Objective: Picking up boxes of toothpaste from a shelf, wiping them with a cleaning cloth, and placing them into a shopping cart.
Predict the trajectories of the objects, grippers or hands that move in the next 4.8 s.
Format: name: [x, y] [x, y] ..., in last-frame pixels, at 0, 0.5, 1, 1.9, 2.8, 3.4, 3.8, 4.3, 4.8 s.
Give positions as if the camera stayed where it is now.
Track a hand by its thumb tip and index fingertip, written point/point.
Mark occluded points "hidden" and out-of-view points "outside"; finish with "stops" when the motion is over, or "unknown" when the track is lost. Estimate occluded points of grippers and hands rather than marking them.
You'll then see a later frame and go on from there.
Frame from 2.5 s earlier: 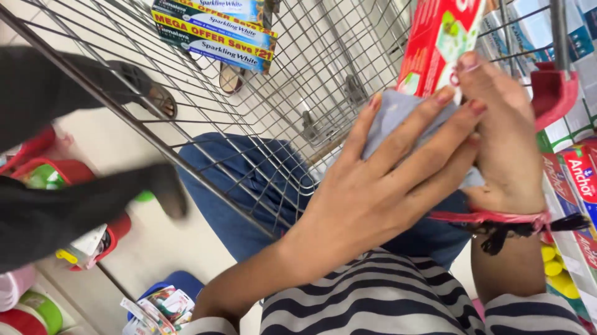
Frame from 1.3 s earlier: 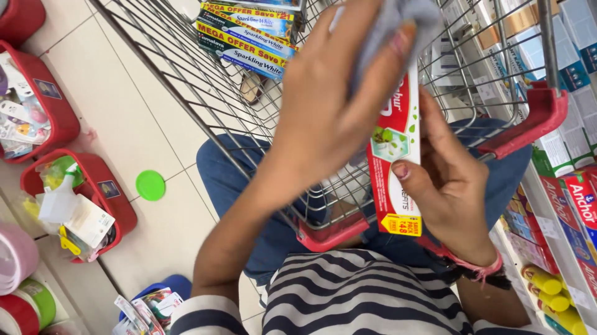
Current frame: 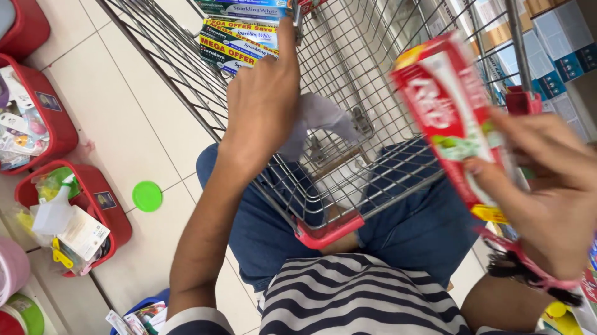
grey cleaning cloth: [315, 123] [412, 45] [360, 159] [360, 159] [360, 159] [360, 159] [360, 159] [360, 159] hidden
long red toothpaste box: [450, 128] [463, 62] [383, 86] outside outside outside outside outside outside
left hand: [296, 80]/[291, 25] [444, 153]/[398, 77] [375, 96]/[326, 22] outside outside outside outside outside outside
right hand: [463, 162]/[488, 107] [464, 97]/[468, 55] [423, 115]/[432, 66] [547, 123]/outside outside outside outside outside outside

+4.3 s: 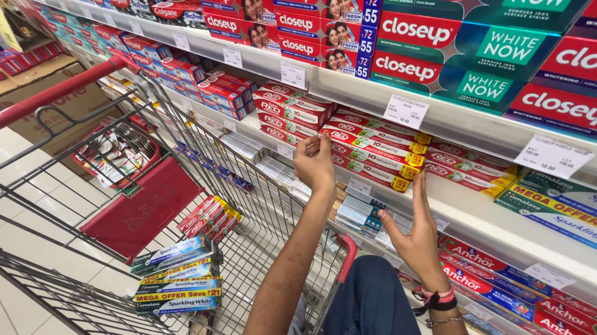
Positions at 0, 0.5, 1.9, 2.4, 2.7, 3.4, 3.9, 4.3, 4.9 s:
left hand: [326, 134]/[320, 140] [328, 135]/[324, 140] [337, 147]/[322, 141] [336, 145]/[324, 141] [334, 147]/[327, 143] [324, 147]/[321, 136] [345, 150]/[340, 135] [405, 159]/[391, 126] [400, 154]/[391, 130]
right hand: [381, 213]/[422, 172] [378, 211]/[418, 175] [381, 174]/[386, 122] [377, 161]/[396, 133] [382, 162]/[386, 118] [393, 178]/[434, 143] [398, 178]/[434, 150] [405, 176]/[439, 145] [412, 131]/[415, 121]

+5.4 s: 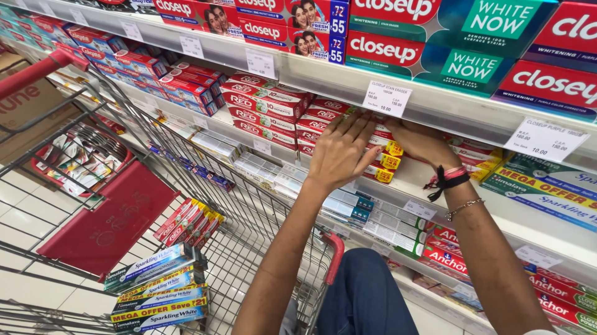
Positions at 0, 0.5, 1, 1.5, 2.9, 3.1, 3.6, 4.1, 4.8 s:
grey cleaning cloth: [287, 315] [287, 315] [287, 315] outside outside outside outside outside outside
bunch of red toothpaste boxes: [189, 223] [189, 223] [189, 223] [161, 216] [179, 221] [178, 222] [176, 226] [183, 246] [201, 261]
left hand: [379, 145]/[370, 120] [352, 171]/[352, 134] [235, 268]/[217, 261] [275, 332]/[283, 312] outside outside outside outside outside/[226, 332]
right hand: [387, 122]/[386, 110] [391, 131]/[402, 114] [247, 234]/[242, 230] [184, 228]/[173, 223] [154, 205]/[165, 206] [161, 212]/[171, 209] [148, 214]/[181, 221] [167, 232]/[191, 242] [203, 230]/[204, 227]

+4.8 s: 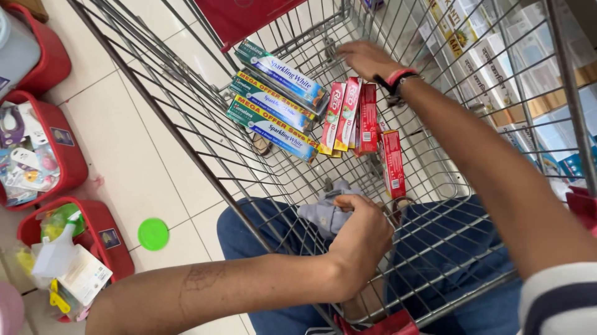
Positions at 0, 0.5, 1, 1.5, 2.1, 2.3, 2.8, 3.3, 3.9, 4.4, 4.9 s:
grey cleaning cloth: [328, 210] [318, 216] [369, 226] [377, 234] [466, 281] [458, 300] [416, 291] [446, 294] [464, 291] [410, 290] [507, 289]
small red toothpaste box: [393, 164] [393, 164] [433, 224] [436, 234] [469, 296] outside outside hidden hidden outside hidden
bunch of red toothpaste boxes: [349, 116] [356, 167] [375, 209] stops
left hand: [359, 249]/[356, 218] [355, 236]/[351, 217] [348, 182]/[351, 173] [347, 175]/[349, 173] [425, 262]/[447, 209] [422, 276]/[435, 234] [381, 259]/[392, 209] [433, 298]/[443, 255] [481, 309]/[503, 245] [390, 286]/[434, 276] [487, 268]/[507, 250]
right hand: [349, 69]/[348, 65] [346, 130]/[343, 129] [389, 159]/[406, 151] [415, 187]/[420, 154] [422, 221]/[426, 194] [421, 254]/[434, 229] [444, 267]/[460, 243] [461, 272]/[502, 216] [487, 237]/[502, 205] [578, 227]/[559, 218] [470, 255]/[489, 207]

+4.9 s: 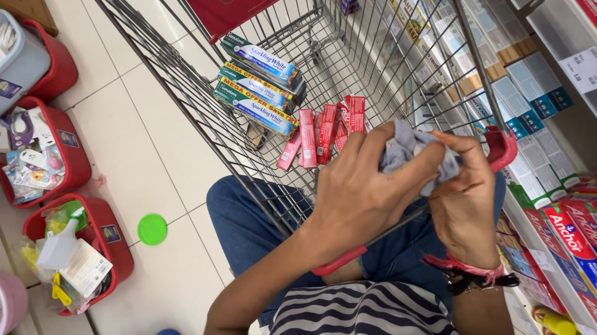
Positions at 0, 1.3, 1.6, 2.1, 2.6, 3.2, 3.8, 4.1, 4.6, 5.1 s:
grey cleaning cloth: [415, 156] [393, 169] [402, 170] [376, 208] [342, 183] [381, 142] [398, 199] [370, 210] [390, 170] [298, 130]
small red toothpaste box: hidden [402, 171] [408, 162] [428, 160] [412, 185] [387, 210] [430, 179] [455, 159] [425, 158] [397, 157]
left hand: [426, 174]/[435, 151] [408, 185]/[387, 148] [418, 190]/[401, 162] [383, 231]/[401, 213] [341, 198]/[346, 170] [391, 168]/[397, 129] [406, 215]/[389, 193] [376, 227]/[368, 201] [396, 194]/[414, 154] [368, 155]/[350, 107]
right hand: [423, 179]/[439, 140] [453, 156]/[405, 122] [448, 143]/[405, 124] [480, 118]/[435, 102] [451, 127]/[397, 112] [424, 161]/[379, 142] [486, 141]/[413, 122] [540, 130]/[465, 105] [374, 181]/[398, 143] [381, 172]/[401, 112]

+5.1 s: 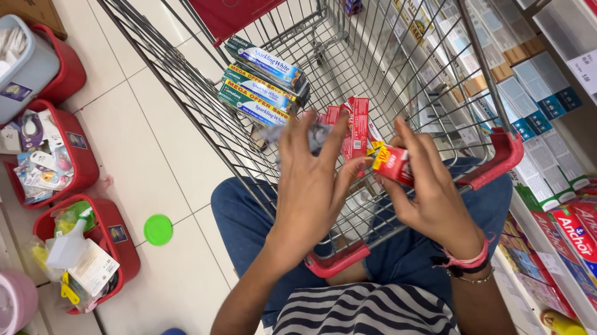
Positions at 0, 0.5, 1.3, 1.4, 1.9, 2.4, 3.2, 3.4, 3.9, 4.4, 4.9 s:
small red toothpaste box: [394, 164] [391, 144] outside outside outside outside outside outside outside outside outside
left hand: [365, 161]/[347, 115] [358, 142]/[349, 114] outside outside outside outside outside outside outside outside outside
right hand: [379, 178]/[397, 119] [392, 168]/[438, 101] outside outside outside outside outside outside outside outside outside

